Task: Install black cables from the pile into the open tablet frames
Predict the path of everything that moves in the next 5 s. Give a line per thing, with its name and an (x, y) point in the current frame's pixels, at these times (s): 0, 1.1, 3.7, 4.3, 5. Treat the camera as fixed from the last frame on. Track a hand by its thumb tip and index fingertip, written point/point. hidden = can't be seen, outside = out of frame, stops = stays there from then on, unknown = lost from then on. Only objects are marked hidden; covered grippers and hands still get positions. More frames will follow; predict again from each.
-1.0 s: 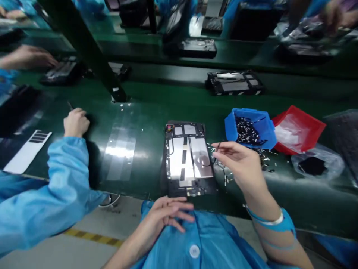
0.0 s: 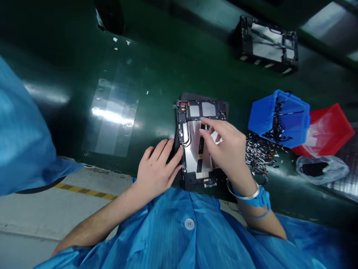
open tablet frame: (267, 45) (267, 45) (214, 63) (209, 151) (209, 151)
thin black cable: hidden hidden (320, 137) (245, 167) (240, 153)
left hand: (179, 163)/(182, 149) (183, 167)/(185, 146) (206, 97)/(203, 88) (216, 218)/(222, 223) (242, 171)/(233, 175)
right hand: (201, 131)/(195, 124) (212, 138)/(205, 125) (328, 137)/(324, 136) (255, 168)/(246, 170) (241, 168)/(242, 168)

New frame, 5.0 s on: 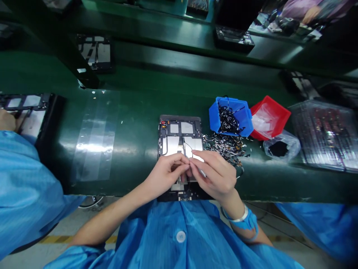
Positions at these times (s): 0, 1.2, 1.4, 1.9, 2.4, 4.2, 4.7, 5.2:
open tablet frame: (182, 155) (182, 155) (182, 155) (182, 155) (182, 155) (184, 153) (161, 92) (214, 79)
thin black cable: (189, 150) (173, 157) (174, 161) (166, 147) (164, 147) (169, 146) hidden hidden
left hand: (193, 164)/(190, 170) (171, 162)/(179, 152) (170, 169)/(178, 157) (149, 171)/(155, 158) (150, 173)/(160, 159) (163, 183)/(162, 163) (153, 103)/(147, 92) (222, 144)/(228, 132)
right hand: (195, 162)/(190, 161) (206, 146)/(197, 137) (180, 159)/(174, 159) (164, 146)/(163, 143) (163, 150)/(161, 149) (201, 168)/(203, 159) (244, 166)/(237, 164) (256, 170)/(251, 171)

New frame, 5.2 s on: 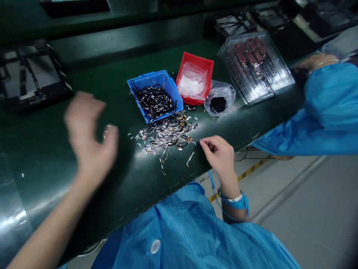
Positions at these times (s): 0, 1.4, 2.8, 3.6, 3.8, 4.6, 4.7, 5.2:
left hand: (144, 141)/(144, 124) (196, 181)/(195, 161) (196, 181)/(195, 160) (195, 181)/(196, 162) (195, 181)/(197, 163) (195, 182)/(198, 164) (195, 182)/(196, 162) (196, 181)/(194, 158)
right hand: (202, 140)/(199, 143) (195, 146)/(194, 149) (204, 137)/(199, 137) (200, 125)/(198, 128) (204, 127)/(201, 128) (201, 134)/(201, 137) (202, 144)/(201, 147) (202, 157)/(200, 159)

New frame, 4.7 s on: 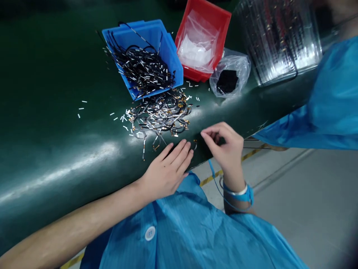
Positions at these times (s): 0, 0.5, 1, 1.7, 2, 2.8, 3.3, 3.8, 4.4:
thin black cable: (191, 143) (192, 143) (193, 142) (191, 144) (189, 143) (191, 144) (194, 143) (197, 122) (206, 132)
left hand: (190, 173)/(193, 152) (191, 172)/(191, 146) (190, 172)/(190, 146) (190, 172)/(190, 146) (190, 172)/(190, 146) (187, 172)/(190, 146) (187, 169)/(189, 143) (189, 144)/(195, 132) (182, 150)/(200, 136)
right hand: (202, 130)/(200, 134) (200, 146)/(198, 148) (198, 148)/(196, 149) (198, 146)/(190, 141) (195, 146)/(189, 142) (200, 142)/(192, 137) (200, 140)/(199, 145) (206, 123)/(201, 127) (214, 130)/(214, 135)

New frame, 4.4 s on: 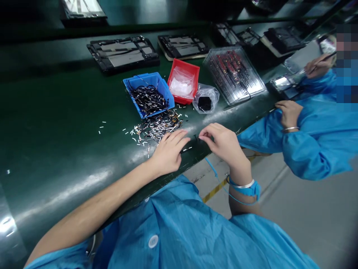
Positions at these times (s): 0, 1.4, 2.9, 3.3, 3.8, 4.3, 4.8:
open tablet frame: (123, 53) (123, 53) (123, 53) (123, 53) (59, 51) (17, 74) (105, 160)
thin black cable: (195, 137) (187, 143) (137, 151) (138, 123) (146, 113) (149, 115) (116, 159)
left hand: (179, 153)/(191, 141) (194, 141)/(188, 152) (144, 159)/(147, 161) (56, 93)/(46, 85) (20, 47)/(24, 55) outside (110, 237)/(127, 227)
right hand: (200, 135)/(200, 139) (192, 142)/(186, 146) (147, 145)/(138, 149) (145, 123)/(133, 124) (152, 113)/(141, 109) (150, 114)/(146, 113) (119, 149)/(104, 158)

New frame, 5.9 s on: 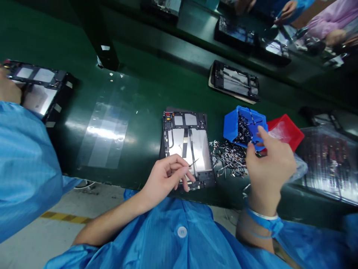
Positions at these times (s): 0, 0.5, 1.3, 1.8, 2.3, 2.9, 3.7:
thin black cable: (192, 164) (181, 151) (171, 146) (172, 145) (173, 144) stops
left hand: (192, 167)/(188, 173) (161, 165)/(165, 159) (165, 167)/(167, 152) (164, 168)/(167, 152) (169, 168)/(170, 151) (172, 169)/(173, 151) (171, 169)/(174, 153)
right hand: (243, 145)/(246, 133) (188, 149)/(182, 149) (174, 141)/(171, 140) (175, 139)/(176, 140) (175, 138)/(176, 139) (175, 137)/(176, 139) (182, 142)/(173, 139)

